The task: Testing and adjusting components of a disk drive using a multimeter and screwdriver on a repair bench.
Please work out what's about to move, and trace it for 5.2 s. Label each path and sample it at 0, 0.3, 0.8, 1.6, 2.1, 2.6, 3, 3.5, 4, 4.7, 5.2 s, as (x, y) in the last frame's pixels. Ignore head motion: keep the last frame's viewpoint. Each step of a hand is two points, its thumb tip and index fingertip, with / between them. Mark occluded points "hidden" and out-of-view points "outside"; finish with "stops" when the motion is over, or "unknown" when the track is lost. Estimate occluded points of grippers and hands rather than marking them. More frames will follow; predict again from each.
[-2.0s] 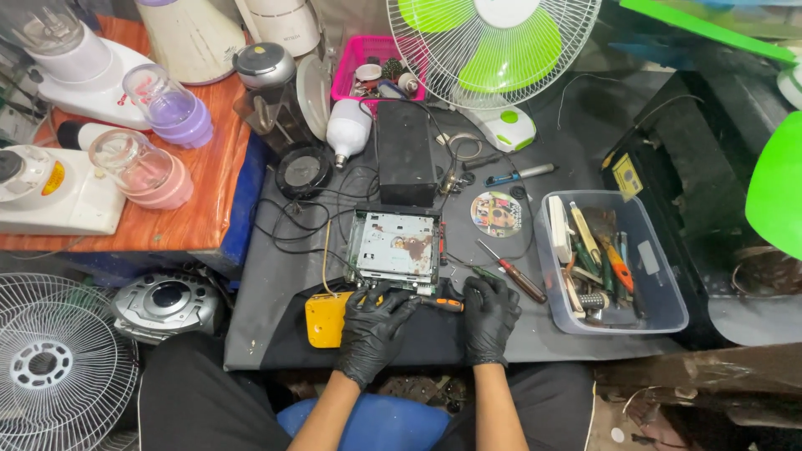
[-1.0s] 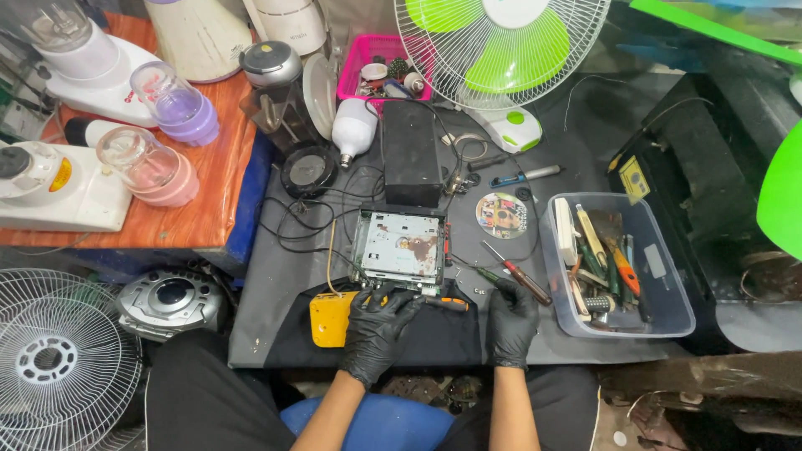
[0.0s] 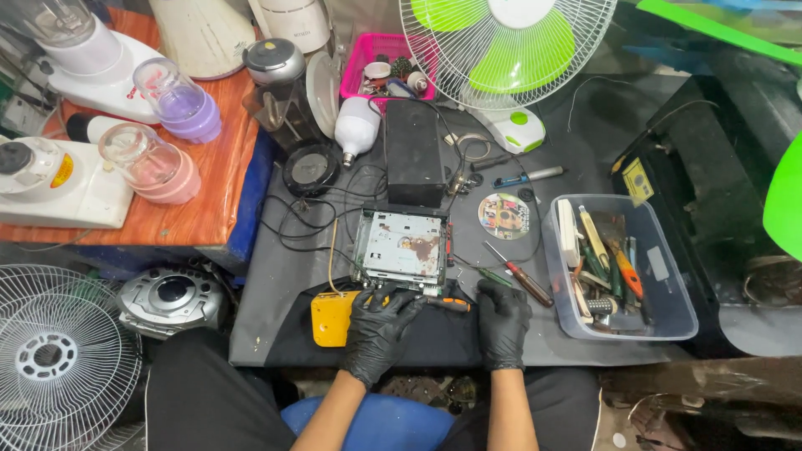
orange and black handled screwdriver: (445, 302) (445, 302) (445, 302) (445, 302) (445, 302) (445, 302) (445, 302) (445, 302) (441, 299) (398, 324) (398, 324)
left hand: (404, 321)/(426, 301) (404, 320)/(426, 302) (407, 318)/(426, 303) (403, 321)/(423, 306) (395, 308)/(408, 296) (394, 324)/(395, 315) (382, 328)/(383, 326) (375, 329)/(375, 331) (362, 320)/(364, 312) (354, 314)/(357, 307) (354, 314)/(356, 308)
right hand: (485, 297)/(484, 283) (490, 292)/(488, 281) (477, 297)/(481, 282) (500, 284)/(506, 278) (462, 298)/(459, 292) (407, 325)/(409, 320) (404, 330)/(409, 323) (411, 327)/(413, 320) (449, 316)/(443, 298) (408, 333)/(402, 319) (411, 334)/(403, 319)

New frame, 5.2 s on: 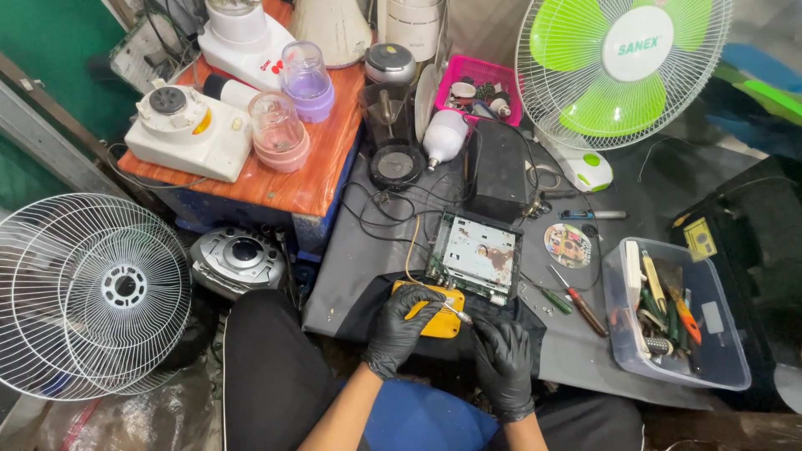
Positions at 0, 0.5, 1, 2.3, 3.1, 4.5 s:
yellow multimeter: (429, 311) (429, 311) (429, 311) (428, 312) (427, 313) (399, 296)
orange and black handled screwdriver: (472, 322) (471, 324) (471, 326) (502, 319) (503, 317) (451, 306)
left hand: (437, 305)/(440, 299) (438, 304)/(437, 304) (436, 304)/(438, 305) (435, 340)/(430, 284) (439, 339)/(429, 284) (413, 323)/(398, 271)
right hand: (482, 334)/(477, 319) (480, 341)/(475, 320) (475, 337)/(472, 329) (499, 327)/(505, 318) (505, 326)/(510, 317) (457, 320)/(456, 305)

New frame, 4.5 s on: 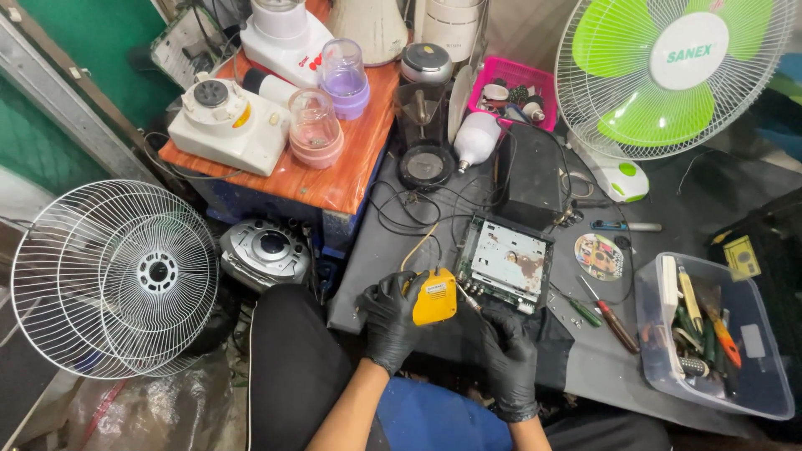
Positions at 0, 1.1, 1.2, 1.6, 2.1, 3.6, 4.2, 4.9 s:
orange and black handled screwdriver: (480, 312) (479, 307) (478, 305) (475, 301) (471, 299) (455, 282) hidden hidden
left hand: (438, 326)/(426, 273) (445, 321)/(433, 271) (403, 302)/(431, 270) (439, 320)/(432, 271) (442, 323)/(431, 272) (423, 319)/(426, 270) stops
right hand: (486, 326)/(485, 311) (484, 326)/(479, 311) (482, 325)/(476, 310) (486, 313)/(480, 301) (474, 319)/(469, 304) (456, 290)/(459, 275) (452, 285)/(462, 280) (448, 282)/(458, 276)

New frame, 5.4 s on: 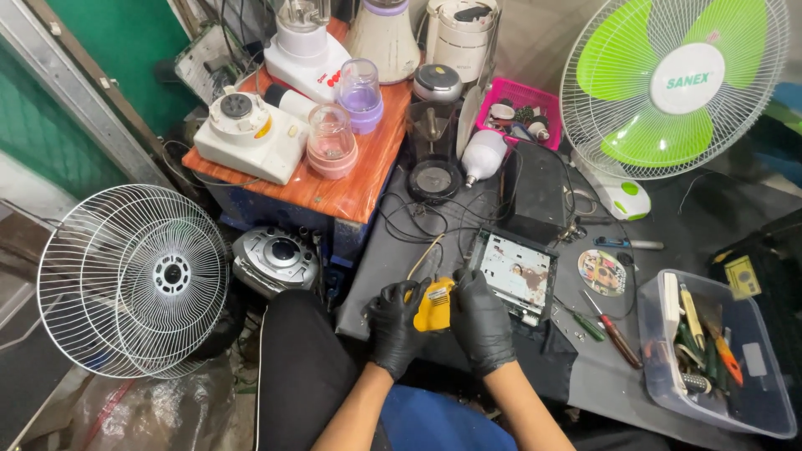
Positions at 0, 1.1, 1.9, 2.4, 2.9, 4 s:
right hand: (452, 290)/(454, 273) (455, 293)/(458, 281) (462, 294)/(462, 275) (459, 291)/(461, 274) (456, 292)/(464, 290) (456, 292)/(462, 286)

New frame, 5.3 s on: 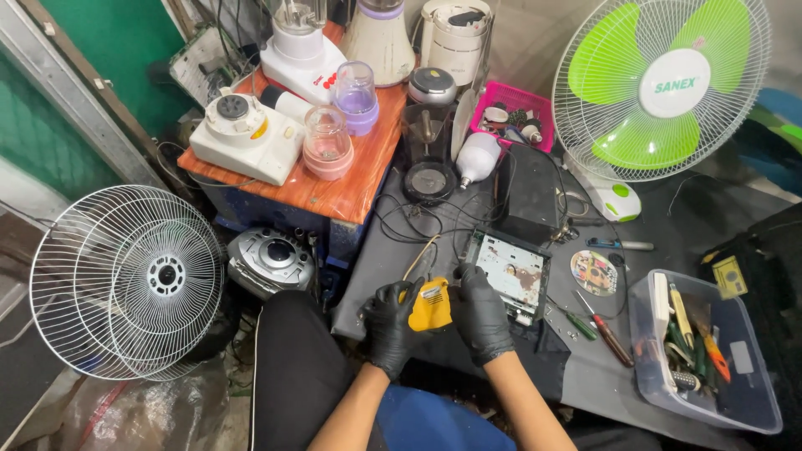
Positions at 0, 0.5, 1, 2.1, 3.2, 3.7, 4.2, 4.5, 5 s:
right hand: (451, 292)/(455, 274) (453, 290)/(453, 279) (454, 290)/(457, 275) (452, 291)/(456, 275) (453, 295)/(454, 283) (450, 296)/(454, 282) (448, 296)/(453, 281) (453, 300)/(459, 300) (480, 298)/(481, 295)

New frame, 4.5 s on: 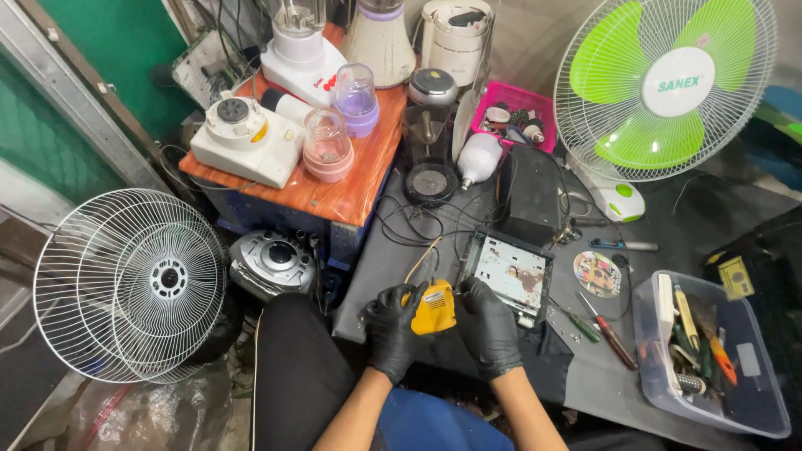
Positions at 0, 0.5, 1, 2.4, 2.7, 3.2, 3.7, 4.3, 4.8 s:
orange and black handled screwdriver: hidden (473, 293) (470, 299) (489, 305) (506, 310) (530, 331) (528, 326) (522, 325) (536, 323)
left hand: (435, 331)/(427, 282) (439, 334)/(426, 282) (440, 330)/(427, 283) (443, 331)/(423, 279) (441, 327)/(421, 276) (435, 307)/(424, 276) (481, 311)/(481, 297) (492, 306)/(501, 287) (513, 339)/(519, 338)
right hand: (455, 302)/(461, 301) (482, 300)/(483, 296) (473, 307)/(476, 304) (488, 310)/(494, 312) (512, 314)/(516, 313) (534, 327)/(537, 322) (529, 333)/(537, 320) (522, 331)/(530, 324) (536, 325)/(543, 320)

